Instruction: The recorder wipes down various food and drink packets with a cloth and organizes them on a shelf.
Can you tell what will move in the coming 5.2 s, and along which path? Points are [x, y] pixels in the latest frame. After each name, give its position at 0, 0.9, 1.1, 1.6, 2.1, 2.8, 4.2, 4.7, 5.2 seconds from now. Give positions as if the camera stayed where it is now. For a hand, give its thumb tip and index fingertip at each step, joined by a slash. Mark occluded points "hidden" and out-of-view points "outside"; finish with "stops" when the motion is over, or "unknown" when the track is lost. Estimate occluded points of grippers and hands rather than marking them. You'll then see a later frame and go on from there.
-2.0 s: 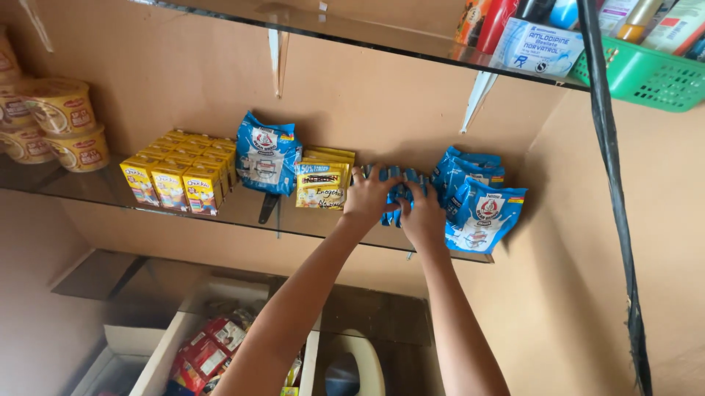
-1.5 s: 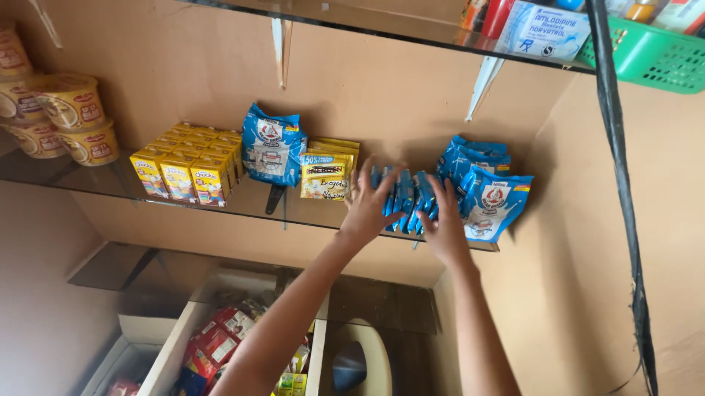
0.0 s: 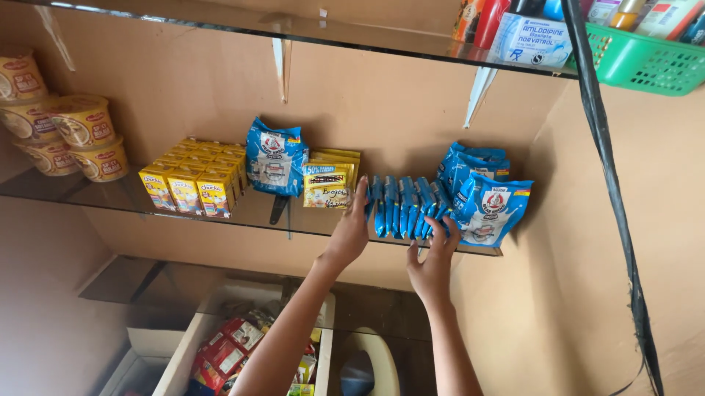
blue Bear Brand milk pouch: [274, 158] [290, 163] [297, 167] [296, 137] [397, 145] [403, 172] [409, 166] stops
bunch of small blue milk sachets: [408, 207] [384, 209] [384, 209] [384, 209] [384, 209] [384, 209] [402, 212] stops
left hand: [358, 223]/[357, 177] [273, 169]/[255, 142] [282, 164]/[260, 136] [302, 145]/[272, 115] [390, 157]/[375, 117] [386, 162]/[387, 139] [367, 222]/[348, 188] [363, 224]/[362, 193] [359, 221]/[340, 185]
right hand: [413, 242]/[427, 217] [297, 167]/[310, 137] [305, 147]/[314, 128] [315, 117]/[321, 112] [408, 142]/[420, 125] [430, 151]/[424, 149] [421, 250]/[446, 218] [418, 243]/[445, 216] [426, 245]/[448, 221]

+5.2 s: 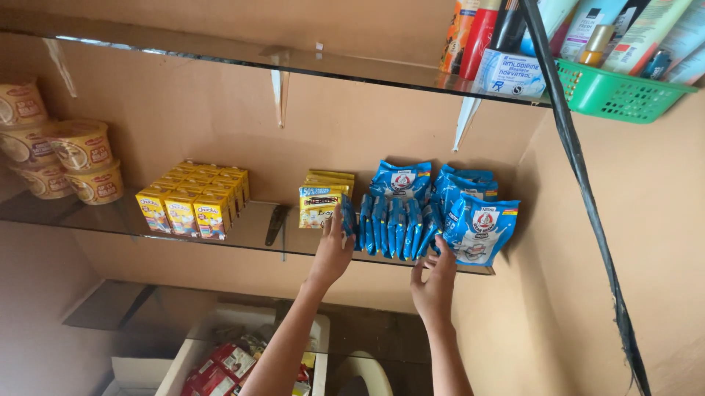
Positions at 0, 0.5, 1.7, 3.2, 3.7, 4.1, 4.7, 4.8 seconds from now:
bunch of small blue milk sachets: [392, 227] [393, 224] [432, 205] stops
strip of green Milo sachets: hidden hidden hidden outside outside outside [278, 368] [271, 374]
left hand: [352, 237]/[334, 201] [356, 239]/[331, 204] outside/[271, 376] outside outside outside [264, 380]/[257, 355] [259, 373]/[250, 367]
right hand: [419, 261]/[440, 236] [416, 260]/[440, 235] outside/[268, 380] [299, 382]/[301, 388] outside/[272, 386] outside [291, 371]/[295, 370] [294, 366]/[293, 370]

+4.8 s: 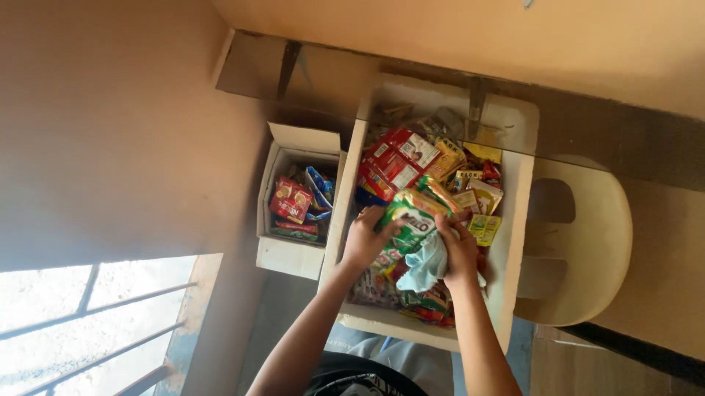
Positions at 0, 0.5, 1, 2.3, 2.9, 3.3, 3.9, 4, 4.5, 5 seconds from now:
light blue cloth: [424, 265] [413, 290] [421, 288] [559, 299] [467, 328] [475, 318] [554, 329] [583, 344] [555, 332] [519, 337]
strip of green Milo sachets: [412, 222] [401, 222] [408, 226] [480, 227] [462, 234] [473, 240] [485, 252] [503, 244] [499, 242] [479, 281]
left hand: [403, 226]/[388, 216] [387, 275]/[374, 236] [393, 249]/[386, 233] [433, 297]/[427, 277] [474, 280]/[470, 268] [465, 253]/[466, 235] [481, 307]/[472, 255] [469, 285]/[461, 252] [476, 252]/[476, 243] [455, 262]/[473, 238]
right hand: [443, 219]/[436, 218] [408, 250]/[406, 243] [418, 245]/[416, 239] [583, 216]/[565, 210] [442, 303]/[452, 278] [471, 279]/[486, 260] [583, 254]/[572, 245] [606, 256]/[596, 241] [564, 271]/[540, 230] [514, 284]/[502, 264]

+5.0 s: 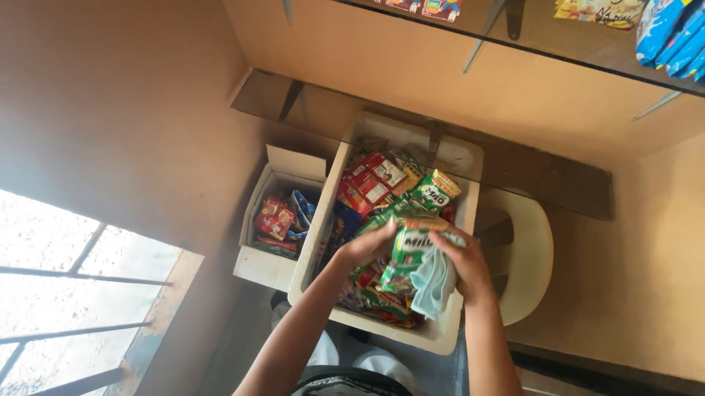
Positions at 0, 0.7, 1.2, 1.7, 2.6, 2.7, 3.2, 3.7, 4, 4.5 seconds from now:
light blue cloth: [434, 280] [470, 241] [398, 254] [404, 252] [409, 224] [412, 221] [409, 222] [411, 234] [393, 256] [395, 236]
strip of green Milo sachets: [411, 249] [399, 232] [394, 222] [390, 224] [391, 263] [397, 274] [397, 277] [388, 269] [402, 228] [402, 214]
left hand: [393, 225]/[411, 222] [392, 256]/[393, 222] [367, 222]/[398, 230] [374, 237]/[391, 240] [392, 276]/[399, 240] [393, 284]/[400, 247] [389, 290]/[394, 245] [380, 253]/[385, 235] [356, 231]/[381, 237] [357, 235]/[384, 234]
right hand: [431, 238]/[426, 230] [505, 241]/[495, 226] [370, 287]/[374, 258] [377, 278]/[380, 250] [389, 246]/[393, 219] [407, 228]/[411, 207] [413, 224]/[406, 208] [395, 259]/[398, 236] [368, 282]/[366, 251] [379, 259]/[376, 232]

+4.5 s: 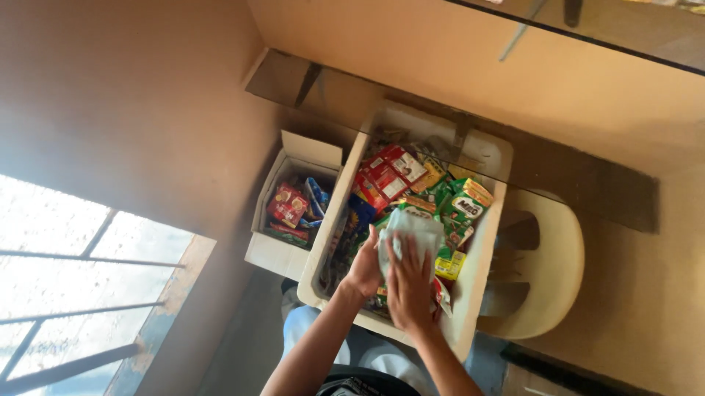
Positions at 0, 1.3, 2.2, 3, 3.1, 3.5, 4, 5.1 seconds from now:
light blue cloth: [410, 242] [431, 285] [427, 229] [419, 241] [404, 254] [435, 292] [431, 300] [404, 272]
strip of green Milo sachets: [416, 216] [408, 269] [394, 283] [404, 219] [416, 218] [420, 255] [403, 262] [418, 231]
left hand: [369, 235]/[397, 236] [386, 263]/[401, 252] [407, 239]/[427, 232] [382, 215]/[413, 231] [378, 207]/[404, 225] [412, 271]/[423, 253] [394, 219]/[423, 227] [382, 220]/[414, 232]
right hand: [392, 265]/[390, 236] [421, 256]/[418, 249] [406, 246]/[417, 213] [402, 260]/[409, 233] [391, 282]/[394, 253] [469, 252]/[442, 250] [409, 272]/[403, 257] [387, 269]/[389, 240]

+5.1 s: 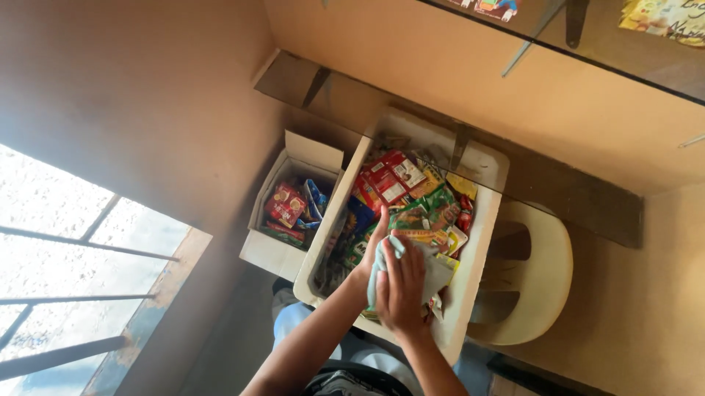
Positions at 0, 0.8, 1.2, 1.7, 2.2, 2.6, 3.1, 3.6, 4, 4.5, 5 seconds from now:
light blue cloth: [403, 270] [437, 268] [434, 299] [465, 283] [423, 241] [438, 239] [422, 255] [433, 290] [431, 297] [416, 237] [405, 249]
strip of green Milo sachets: [419, 229] [412, 264] [407, 251] [408, 224] [404, 232] [417, 240] [413, 235] [419, 252] [415, 247] [401, 227] [432, 240]
left hand: [382, 217]/[414, 230] [406, 226]/[428, 233] [387, 197]/[426, 210] [388, 180]/[429, 180] [394, 212]/[442, 220] [406, 211]/[449, 227] [396, 208]/[433, 219] [415, 227]/[430, 241] [410, 198]/[449, 197] [406, 210]/[444, 223] [390, 207]/[429, 230]
right hand: [387, 266]/[390, 237] [461, 239]/[451, 230] [409, 276]/[406, 258] [459, 258]/[475, 235] [429, 226]/[436, 202] [441, 238]/[451, 209] [422, 263]/[431, 242] [428, 277]/[425, 255] [419, 293]/[418, 278] [404, 263]/[422, 224] [398, 277]/[406, 246]

